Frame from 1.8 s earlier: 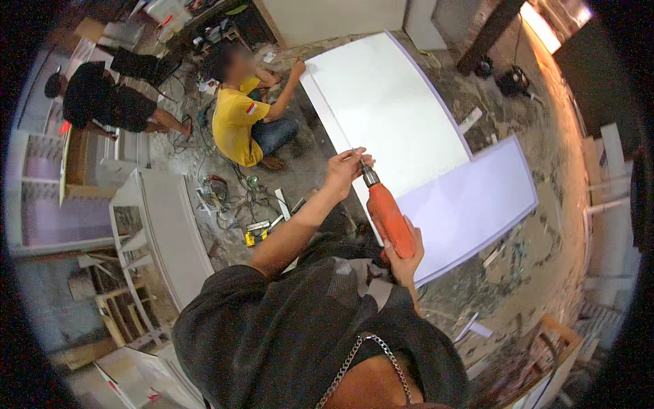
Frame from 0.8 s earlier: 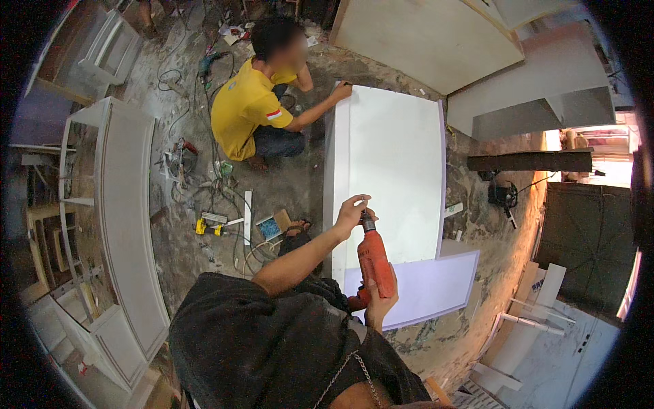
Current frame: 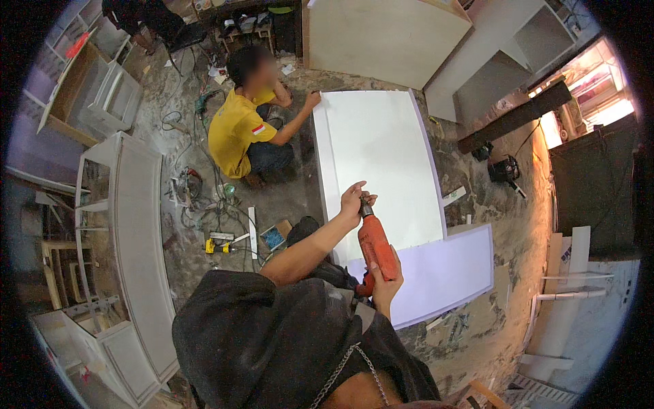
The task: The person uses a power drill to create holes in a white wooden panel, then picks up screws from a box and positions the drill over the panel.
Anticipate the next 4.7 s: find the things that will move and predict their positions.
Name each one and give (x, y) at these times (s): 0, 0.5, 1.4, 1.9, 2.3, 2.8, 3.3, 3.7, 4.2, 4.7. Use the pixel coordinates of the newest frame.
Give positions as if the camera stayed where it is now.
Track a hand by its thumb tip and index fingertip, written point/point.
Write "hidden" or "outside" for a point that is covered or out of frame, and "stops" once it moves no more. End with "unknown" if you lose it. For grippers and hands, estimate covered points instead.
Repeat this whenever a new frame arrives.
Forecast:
orange power drill: (376, 245) (383, 251) (375, 250) (338, 228) (322, 234) (332, 251) (329, 194) (323, 189) (329, 186) (332, 186)
left hand: (359, 185)/(365, 183) (362, 192)/(367, 189) (352, 196)/(357, 193) (321, 190)/(325, 192) (313, 199)/(316, 203) (323, 210)/(328, 211) (323, 173)/(321, 174) (318, 173)/(319, 172) (321, 171)/(325, 173) (321, 169)/(327, 170)
right hand: (373, 264)/(389, 250) (379, 271)/(385, 260) (375, 265)/(379, 257) (341, 226)/(350, 223) (320, 235)/(332, 233) (332, 253)/(345, 249) (326, 190)/(336, 191) (321, 182)/(332, 184) (324, 181)/(337, 178) (325, 190)/(340, 192)

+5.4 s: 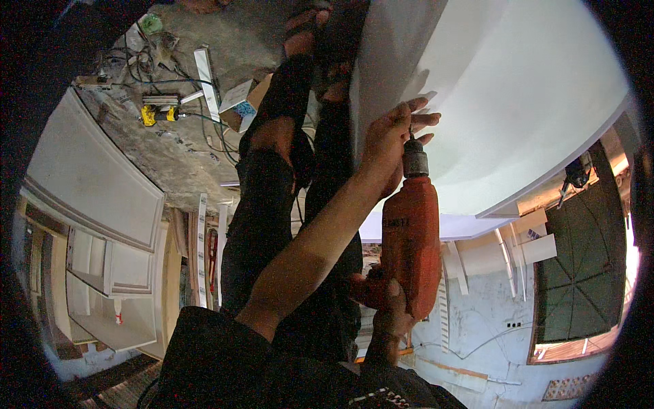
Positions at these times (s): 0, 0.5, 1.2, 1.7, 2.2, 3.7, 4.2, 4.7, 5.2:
orange power drill: (411, 237) (409, 236) (406, 234) (410, 234) (417, 235) (425, 233) (429, 232) stops
right hand: (381, 275)/(414, 252) (377, 278)/(416, 255) (378, 277)/(428, 243) (384, 274)/(428, 247) (396, 278)/(428, 252) (407, 279)/(433, 249) (412, 279)/(448, 248) (414, 276)/(449, 242) (420, 273)/(450, 240)

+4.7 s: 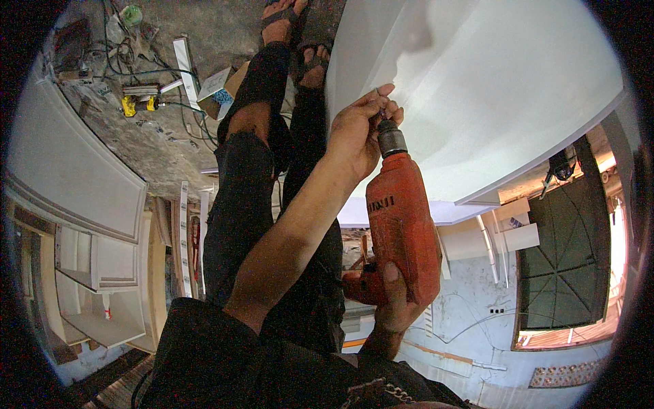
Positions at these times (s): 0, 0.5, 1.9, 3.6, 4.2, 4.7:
orange power drill: (403, 222) (404, 219) (408, 217) (422, 207) (417, 201) (412, 196)
small screw: (381, 104) (379, 101) (382, 100) (376, 84) stops
left hand: (378, 97)/(391, 90) (375, 94)/(392, 91) (376, 93)/(393, 87) (415, 127)/(417, 120) (412, 122)/(417, 115) (405, 115)/(419, 111)
right hand: (383, 264)/(421, 232) (388, 262)/(421, 229) (392, 259)/(430, 227) (399, 242)/(448, 196) (393, 233)/(445, 190) (390, 229)/(441, 185)

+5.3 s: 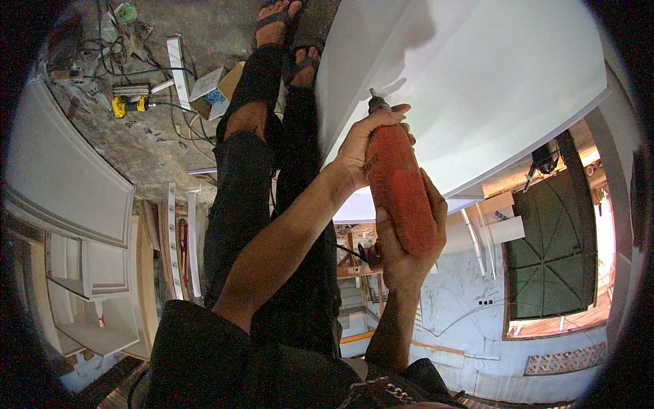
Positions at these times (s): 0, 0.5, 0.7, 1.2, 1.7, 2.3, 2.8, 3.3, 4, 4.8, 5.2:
orange power drill: (400, 186) (399, 186) (399, 192) (389, 214) (386, 189) (396, 187) (389, 266) (372, 258) (375, 249) (384, 245) (342, 197)
left hand: (396, 115)/(406, 110) (396, 116)/(405, 107) (397, 121)/(406, 112) (400, 130)/(402, 123) (397, 108)/(396, 110) (398, 114)/(404, 111) (396, 199)/(393, 174) (377, 90)/(363, 73) (372, 84)/(355, 78) (288, 50)/(281, 48) (199, 99)/(192, 97)
right hand: (382, 212)/(421, 178) (380, 210)/(421, 179) (376, 223)/(422, 191) (370, 254)/(412, 219) (368, 220)/(410, 191) (381, 212)/(418, 187) (374, 291)/(396, 268) (361, 290)/(375, 268) (366, 282)/(375, 261) (381, 276)/(378, 259) (346, 238)/(356, 219)

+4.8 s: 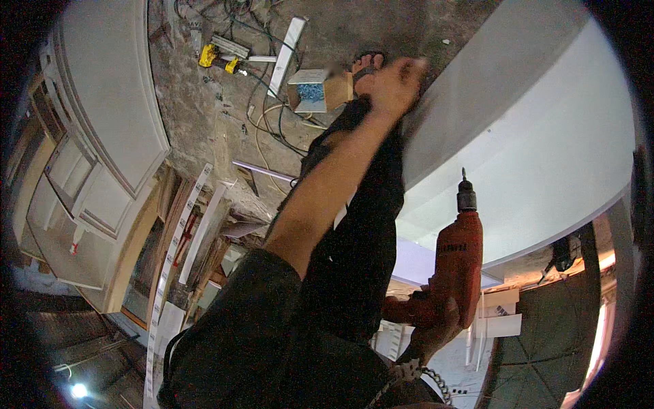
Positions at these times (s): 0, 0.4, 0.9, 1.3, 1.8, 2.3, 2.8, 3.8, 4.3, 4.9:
orange power drill: (458, 266) (433, 209) (420, 204) (481, 185) (531, 131) (531, 89) (515, 8) hidden hidden hidden
cardboard box of blue screws: (317, 92) (306, 89) (324, 56) outside outside outside stops
left hand: (421, 68)/(411, 64) (285, 89)/(277, 85) (298, 53)/(293, 50) outside outside outside outside unknown
right hand: (451, 296)/(443, 284) (438, 243)/(437, 235) (427, 236)/(433, 225) (482, 204)/(475, 197) (548, 148)/(526, 148) (540, 87)/(538, 114) (519, 23)/(553, 48) unknown

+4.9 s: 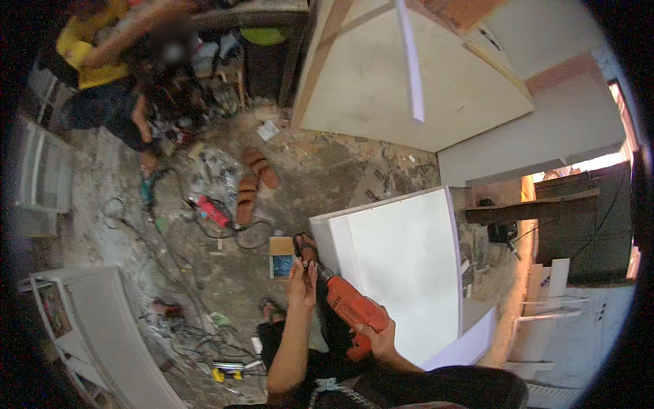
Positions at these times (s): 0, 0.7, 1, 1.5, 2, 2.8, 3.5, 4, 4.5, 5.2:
orange power drill: (354, 305) (300, 386) (288, 375) (289, 351) (278, 269) (283, 270) (258, 285) (331, 286) (354, 283) (367, 270)
long lilac trim strip: (411, 59) (411, 59) (411, 59) (411, 59) (411, 59) outside (430, 12) hidden hidden hidden
handful of blue screws: (306, 272) hidden hidden hidden hidden hidden hidden hidden hidden (324, 228)
left hand: (297, 263)/(301, 259) (201, 328)/(214, 327) (186, 314)/(194, 314) (230, 318)/(252, 307) (248, 230)/(257, 231) (255, 236)/(262, 240) (223, 244)/(237, 246) (275, 215)/(304, 221) (320, 229)/(324, 223) (317, 225)/(318, 222)
right hand: (360, 323)/(368, 302) outside/(328, 408) outside/(319, 406) (310, 388)/(315, 354) (402, 148)/(416, 140) (431, 57)/(436, 59) (354, 200)/(348, 171) (339, 338)/(350, 314) (348, 327)/(353, 312) (358, 289)/(365, 288)

